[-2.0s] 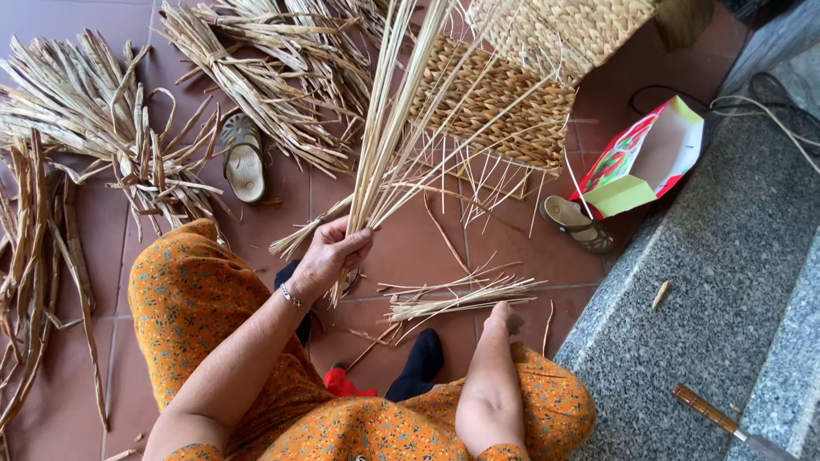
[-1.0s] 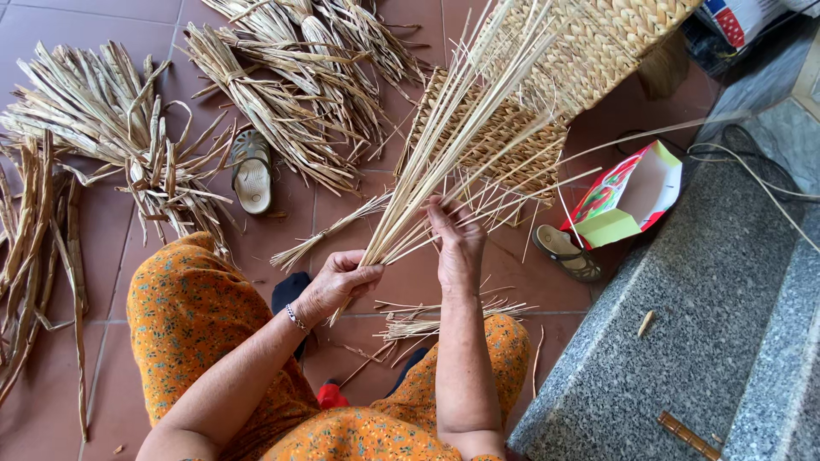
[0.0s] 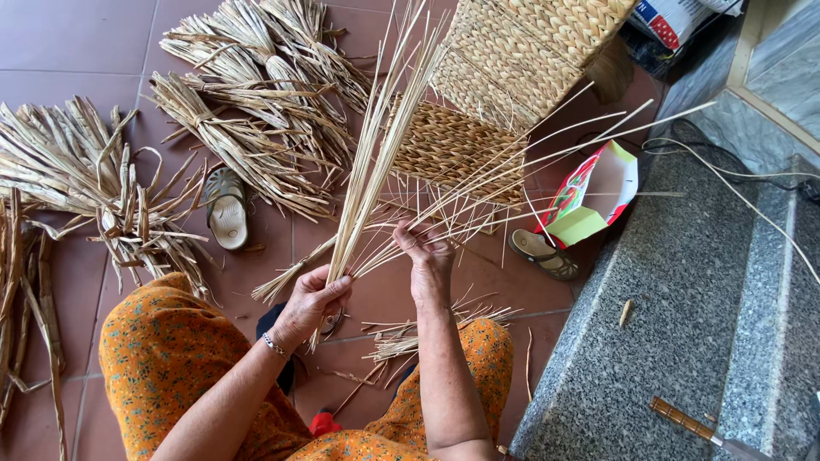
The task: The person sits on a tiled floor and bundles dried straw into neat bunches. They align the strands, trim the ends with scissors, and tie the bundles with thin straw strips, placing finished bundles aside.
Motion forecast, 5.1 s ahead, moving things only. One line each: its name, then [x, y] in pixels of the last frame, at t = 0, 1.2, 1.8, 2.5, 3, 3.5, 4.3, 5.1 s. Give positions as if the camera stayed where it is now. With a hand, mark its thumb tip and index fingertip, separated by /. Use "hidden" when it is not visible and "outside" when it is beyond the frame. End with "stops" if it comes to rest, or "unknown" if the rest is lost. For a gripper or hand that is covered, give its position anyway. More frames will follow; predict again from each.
bundle of long pale straws: [374, 173] [372, 179] [371, 171] [356, 184] [351, 197] [330, 201] [333, 207] [296, 221]
single pale straw strand: hidden hidden hidden [452, 233] [450, 237] [454, 259] [462, 237] [485, 299]
left hand: [346, 279]/[353, 278] [348, 283]/[355, 280] [344, 281]/[349, 285] [342, 278]/[349, 278] [351, 277]/[359, 271] [333, 268]/[339, 264] [333, 270]/[341, 267] [315, 256]/[318, 253]
right hand: [400, 233]/[405, 228] [403, 233]/[408, 228] [421, 226]/[413, 223] [421, 232]/[424, 222] [438, 232]/[439, 219] [501, 232]/[498, 225] [465, 229]/[454, 225] [477, 288]/[474, 294]

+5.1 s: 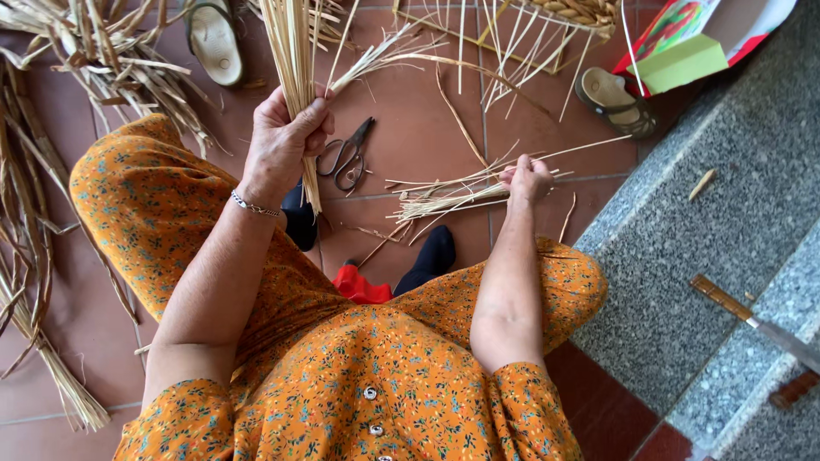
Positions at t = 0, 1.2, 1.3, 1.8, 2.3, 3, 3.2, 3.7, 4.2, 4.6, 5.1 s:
bundle of long pale straws: [290, 45] [392, 16] [389, 9] [398, 6] [391, 17] [435, 5] [424, 7] [401, 3] [393, 1] outside [338, 35]
single pale straw strand: hidden hidden hidden hidden hidden hidden hidden [525, 63] [523, 60] [500, 70] [503, 128]
left hand: [321, 100]/[325, 95] [374, 143]/[376, 141] [376, 142]/[378, 142] [375, 138]/[380, 138] [377, 135]/[380, 141] [388, 151]/[390, 157] [382, 145]/[391, 148] [381, 138]/[387, 141] [380, 137]/[388, 138] [383, 147]/[385, 137] [355, 117]/[360, 120]
right hand: [524, 147]/[519, 154] [425, 101]/[427, 97] [430, 102]/[431, 97] [436, 105]/[445, 101] [438, 109]/[454, 89] [437, 98]/[440, 93] [438, 100]/[442, 96] [444, 99]/[450, 93] [452, 118]/[456, 84] [460, 101]/[452, 90] [501, 117]/[500, 115]

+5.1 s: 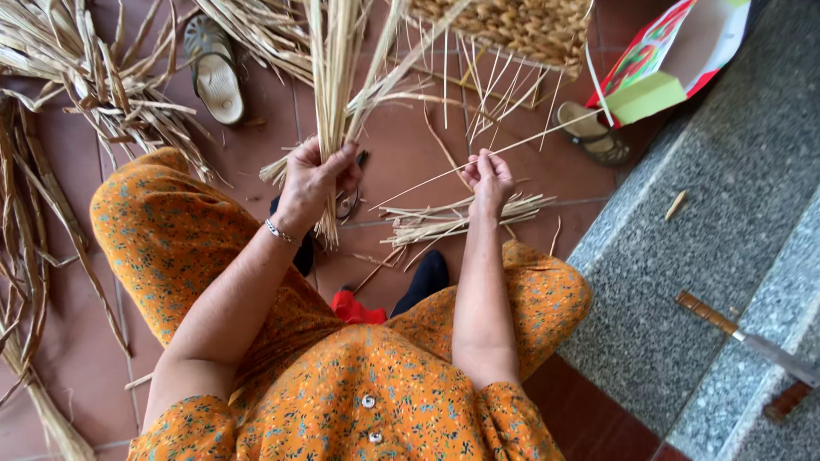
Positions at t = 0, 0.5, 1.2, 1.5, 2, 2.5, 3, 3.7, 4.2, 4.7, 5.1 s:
bundle of long pale straws: [333, 77] [350, 83] [437, 85] [442, 76] [447, 85] [463, 73] [479, 48] [444, 40] [379, 25] [382, 25] [394, 31]
single pale straw strand: [487, 156] [477, 213] hidden hidden hidden hidden hidden hidden hidden hidden hidden
left hand: [349, 149]/[354, 151] [347, 145]/[358, 147] [385, 180]/[387, 191] [379, 172]/[390, 179] [383, 174]/[390, 174] [393, 181]/[400, 172] [390, 183]/[398, 170] [368, 163]/[374, 185] [368, 158]/[366, 168] [368, 162]/[369, 165] [373, 167]/[374, 169]
right hand: [485, 147]/[484, 145] [473, 185]/[488, 193] [409, 134]/[417, 121] [418, 133]/[423, 121] [420, 132]/[430, 108] [464, 105]/[477, 84] [449, 78]/[453, 70] [450, 87]/[467, 74] [454, 88]/[450, 80] [447, 100]/[448, 82] [433, 109]/[448, 101]

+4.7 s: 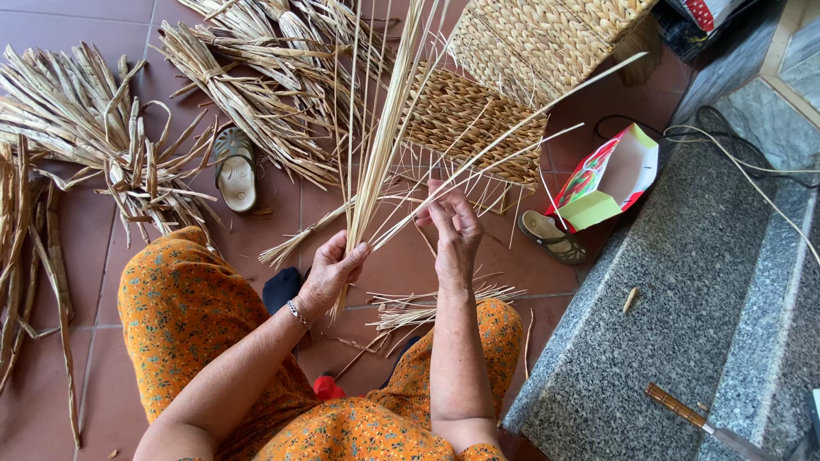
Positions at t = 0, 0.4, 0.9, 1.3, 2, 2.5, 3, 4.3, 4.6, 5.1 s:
bundle of long pale straws: [384, 147] [393, 152] [395, 149] [383, 156] [389, 150] [408, 161] [374, 191] [233, 182] [228, 218] [262, 196]
single pale straw strand: [480, 173] [482, 173] [460, 190] [538, 219] [467, 254] [491, 244] [466, 303] hidden hidden hidden
left hand: [365, 247]/[365, 250] [368, 251]/[368, 254] [367, 251]/[368, 256] [362, 245]/[361, 254] [366, 245]/[366, 255] [369, 244]/[378, 252] [363, 245]/[368, 251] [267, 188]/[309, 159] [280, 204]/[320, 169] [306, 201]/[338, 176]
right hand: [433, 202]/[433, 189] [421, 208]/[433, 203] [418, 206]/[420, 202] [563, 224]/[559, 224] [490, 219]/[483, 217] [495, 220]/[489, 219] [462, 292]/[464, 297] [287, 170]/[298, 146] [286, 195]/[296, 162] [313, 180]/[327, 161]

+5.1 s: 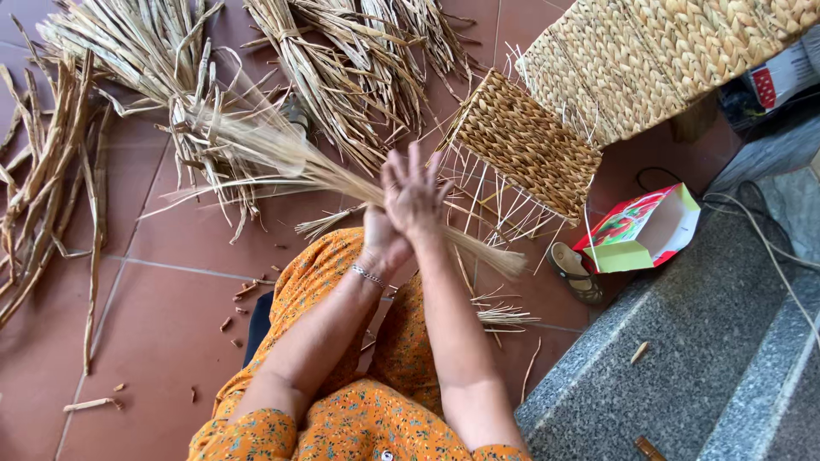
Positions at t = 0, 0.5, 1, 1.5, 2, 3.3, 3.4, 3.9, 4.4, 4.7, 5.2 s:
bundle of long pale straws: [327, 173] [336, 178] [303, 176] [350, 149] [286, 157] [272, 170] [238, 154] [322, 116] [480, 172] [462, 217] [443, 215]
left hand: [367, 187]/[400, 169] [369, 182]/[412, 167] [341, 180]/[374, 153] [333, 177]/[403, 151] [306, 151]/[328, 160] [318, 180]/[367, 163] [300, 184]/[330, 164] [386, 192]/[393, 169] [476, 210]/[473, 202] [467, 235]/[474, 222] [457, 242]/[458, 232]
right hand: [384, 170]/[394, 153] [385, 167]/[397, 151] [356, 176]/[360, 152] [390, 140]/[417, 121] [372, 217]/[391, 163] [337, 167]/[347, 140] [323, 192]/[328, 163] [377, 207]/[367, 207] [434, 226]/[440, 220] [429, 231]/[440, 218] [426, 237]/[425, 235]

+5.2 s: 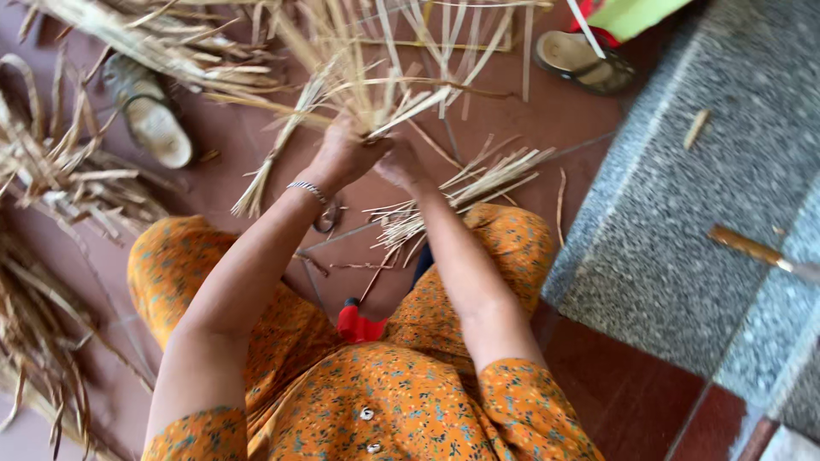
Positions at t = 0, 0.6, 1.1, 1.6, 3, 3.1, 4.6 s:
bundle of long pale straws: [359, 109] [305, 61] [339, 60] [350, 28] outside outside [119, 37]
thin brown straw tying strip: [561, 205] [561, 205] [561, 205] [562, 188] [319, 106] [326, 119] [100, 26]
left hand: [389, 136]/[383, 124] [297, 67]/[297, 48] [350, 68]/[369, 74] [338, 61]/[357, 86] [310, 74]/[315, 73] [316, 75]/[319, 70] [81, 17]/[103, 25]
right hand: [360, 145]/[358, 143] [330, 122]/[325, 126] [335, 137]/[321, 149] [547, 193]/[562, 183] [341, 88]/[333, 73] [349, 86]/[346, 69] [330, 215]/[338, 208]

